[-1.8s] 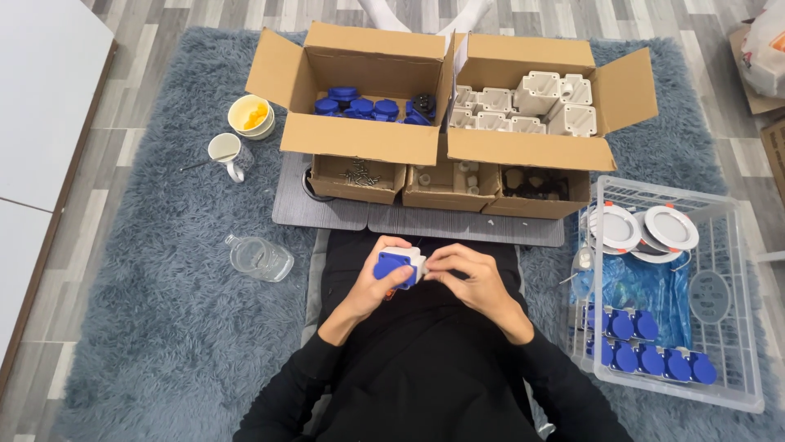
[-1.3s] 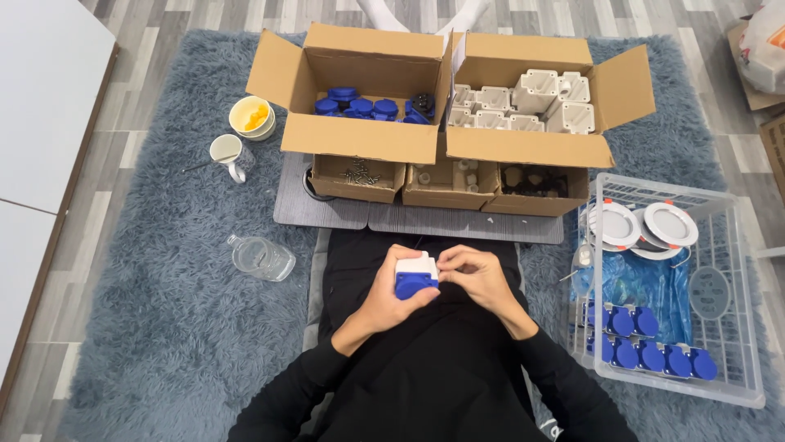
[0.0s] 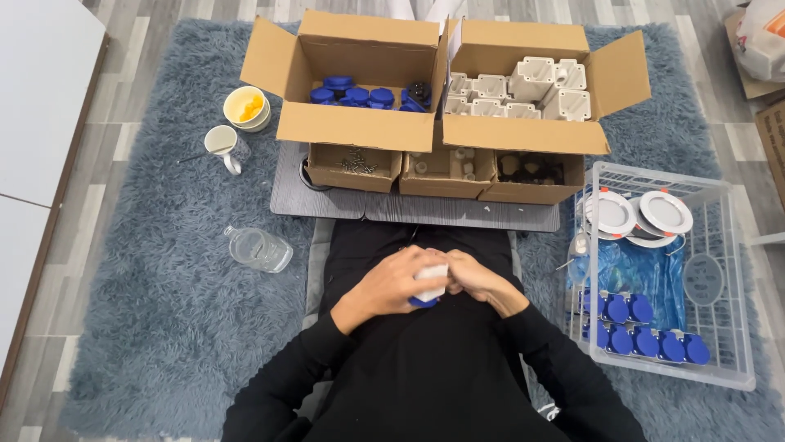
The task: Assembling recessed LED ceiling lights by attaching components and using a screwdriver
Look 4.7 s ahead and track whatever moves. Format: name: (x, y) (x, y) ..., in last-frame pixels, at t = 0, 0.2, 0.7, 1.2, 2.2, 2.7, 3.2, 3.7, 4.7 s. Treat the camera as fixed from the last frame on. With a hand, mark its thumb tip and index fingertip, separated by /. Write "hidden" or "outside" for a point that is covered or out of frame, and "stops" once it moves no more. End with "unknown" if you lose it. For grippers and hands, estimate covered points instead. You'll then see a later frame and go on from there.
blue and white socket box: (429, 285) (419, 253) (416, 219) (416, 214) (415, 213) (419, 203) stops
orange-handled screwdriver: hidden hidden (401, 275) (455, 264) (405, 159) (440, 167) (473, 166) (478, 166) (475, 172)
small metal screw: hidden hidden hidden hidden hidden hidden (378, 167) (378, 175) (379, 193)
left hand: (435, 292)/(447, 279) (439, 284)/(430, 236) (431, 237)/(419, 201) (433, 227)/(416, 199) (434, 231)/(411, 191) (420, 219)/(394, 178) (378, 169)/(374, 153) (382, 176)/(383, 164) (379, 197)/(383, 190)
right hand: (430, 248)/(442, 274) (413, 284)/(420, 251) (411, 279)/(401, 265) (454, 278)/(446, 257) (402, 174)/(410, 165) (439, 177)/(451, 170) (498, 170)/(528, 154) (507, 177)/(533, 161) (514, 184)/(545, 161)

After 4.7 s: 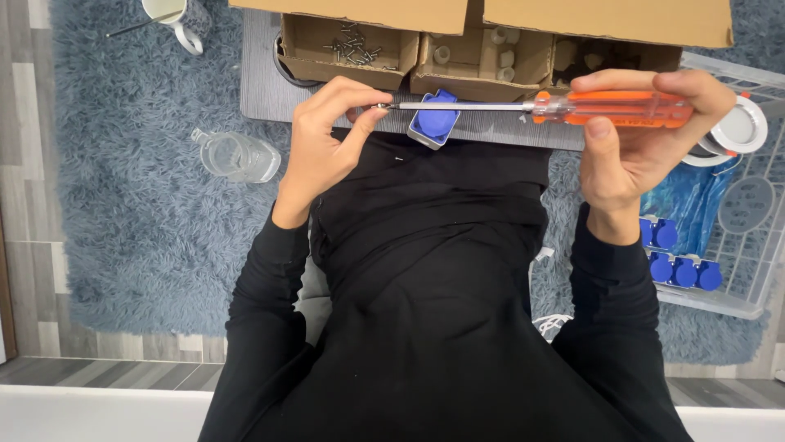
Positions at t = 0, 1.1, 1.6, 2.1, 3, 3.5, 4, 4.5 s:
orange-handled screwdriver: (546, 107) (609, 138) (615, 134) (610, 135) (642, 90) (576, 38) (524, 37) (522, 15)
small metal screw: (383, 106) (436, 185) (441, 185) (441, 186) (481, 125) (467, 107) hidden hidden
left hand: (383, 112)/(389, 101) (405, 170)/(415, 157) (384, 166)/(381, 138) (371, 168)/(379, 150) (359, 37)/(360, 32) (445, 136)/(440, 89) (455, 130)/(450, 95) (455, 131)/(450, 98)
right hand: (594, 115)/(663, 85) (666, 133)/(758, 65) (677, 128)/(763, 60) (673, 127)/(751, 62) (698, 69)/outside (601, 24)/outside (540, 34)/outside (478, 13)/outside

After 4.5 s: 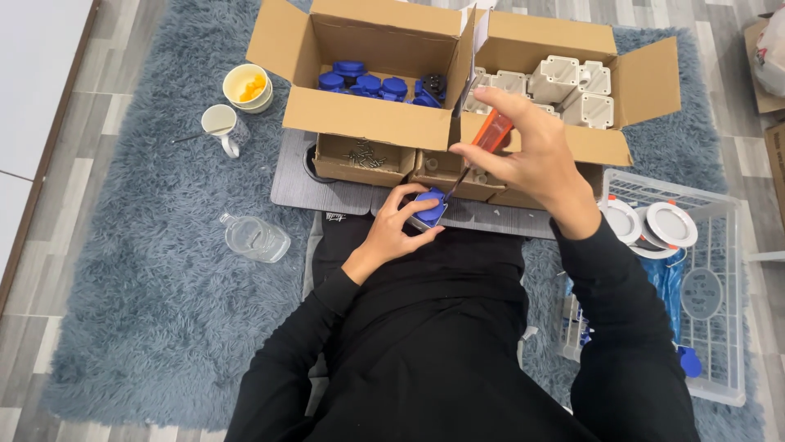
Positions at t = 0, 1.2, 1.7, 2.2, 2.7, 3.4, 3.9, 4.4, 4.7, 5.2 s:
orange-handled screwdriver: (481, 147) (475, 156) (474, 155) (475, 151) (479, 163) (476, 164) (477, 162) (479, 170) (475, 162) (494, 170)
right hand: (454, 146)/(475, 87) (487, 156)/(473, 99) (466, 153)/(463, 83) (456, 150)/(466, 102) (489, 164)/(465, 99) (479, 167)/(459, 104) (447, 163)/(456, 112) (489, 174)/(459, 116) (467, 171)/(465, 109) (496, 157)/(527, 103)

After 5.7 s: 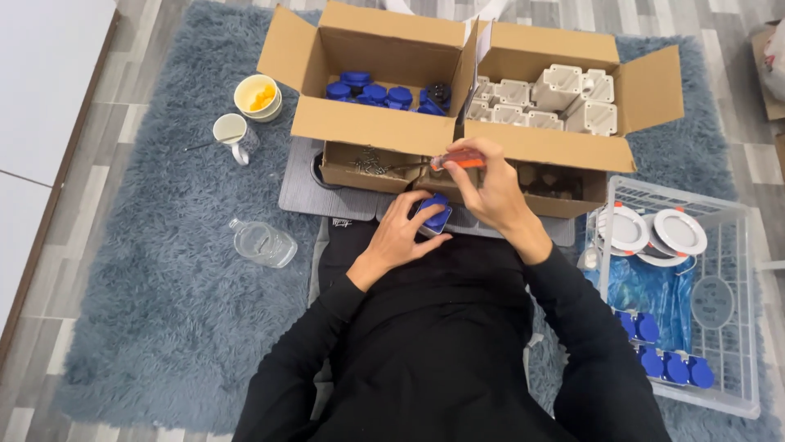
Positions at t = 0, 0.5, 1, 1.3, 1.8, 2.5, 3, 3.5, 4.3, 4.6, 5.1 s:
orange-handled screwdriver: (442, 162) (437, 171) (484, 158) (492, 155) (506, 154) (509, 161) (533, 182) (503, 191) (486, 194) stops
small metal screw: hidden hidden hidden hidden (392, 161) (389, 173) (445, 223) (447, 221) hidden hidden hidden
left hand: (448, 234)/(443, 204) (447, 226)/(438, 187) (397, 169)/(395, 152) (396, 167)/(399, 161) (390, 166)/(386, 159) (385, 176)/(380, 172) (435, 245)/(432, 205) (441, 236)/(440, 208) (448, 235)/(440, 212) stops
right hand: (445, 164)/(463, 142) (442, 168)/(459, 144) (510, 152)/(542, 129) (528, 148)/(560, 126) (549, 145)/(579, 126) (540, 162)/(578, 131) (562, 164)/(615, 122) (512, 185)/(547, 143) (472, 193)/(498, 148) (485, 205)/(483, 151) (469, 192)/(489, 148)

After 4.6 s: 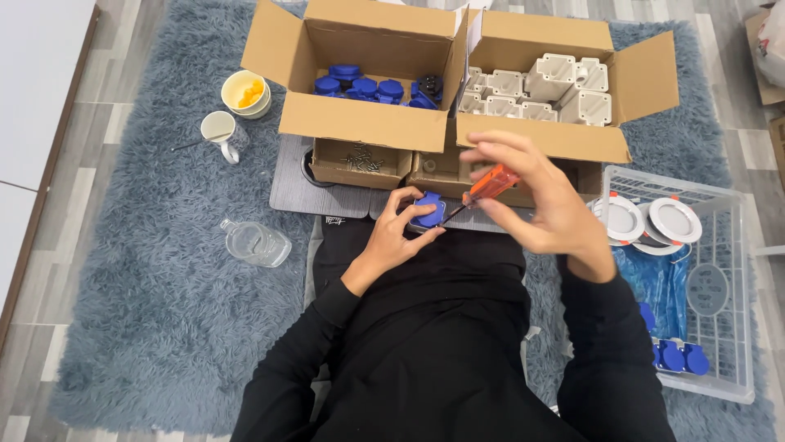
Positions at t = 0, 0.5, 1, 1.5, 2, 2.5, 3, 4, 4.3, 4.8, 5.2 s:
right hand: (478, 202)/(473, 147) (461, 188)/(480, 143) (481, 210)/(467, 162) (467, 200)/(465, 154) (458, 195)/(463, 152) (481, 208)/(459, 154) (462, 200)/(454, 152) (479, 203)/(459, 160) (448, 183)/(457, 151) (468, 198)/(454, 155) (452, 189)/(460, 150)

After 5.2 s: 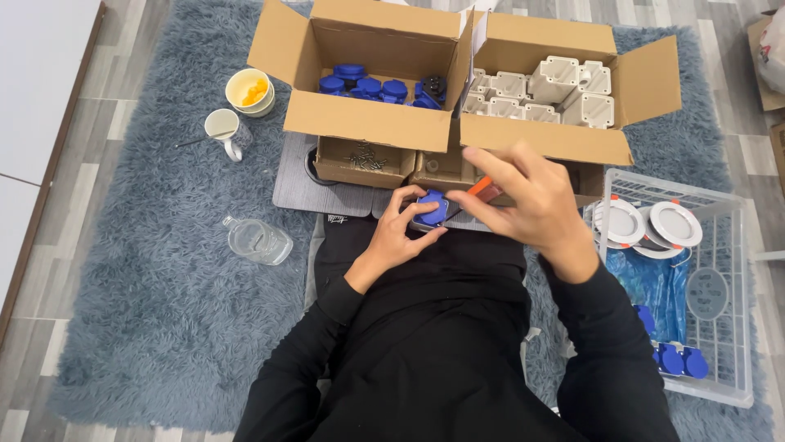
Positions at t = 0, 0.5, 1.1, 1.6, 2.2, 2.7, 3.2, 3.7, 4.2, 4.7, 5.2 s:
orange-handled screwdriver: (472, 194) (471, 191) (471, 196) (476, 195) (460, 165) (427, 165) (464, 156) (482, 151) (482, 151) (481, 152) (488, 151)
left hand: (444, 230)/(438, 205) (443, 227)/(438, 203) (442, 227)/(438, 204) (444, 228)/(439, 203) (444, 228)/(439, 204) (452, 228)/(447, 204) (406, 178)/(395, 152) (388, 155)/(387, 146) (381, 151)/(376, 149) stops
right hand: (455, 188)/(464, 148) (466, 194)/(465, 150) (466, 201)/(464, 163) (466, 192)/(479, 149) (474, 162)/(502, 139) (432, 166)/(450, 147) (489, 152)/(516, 133) (513, 146)/(543, 130) (516, 145)/(545, 130) (519, 146)/(547, 130) (521, 146)/(553, 130)

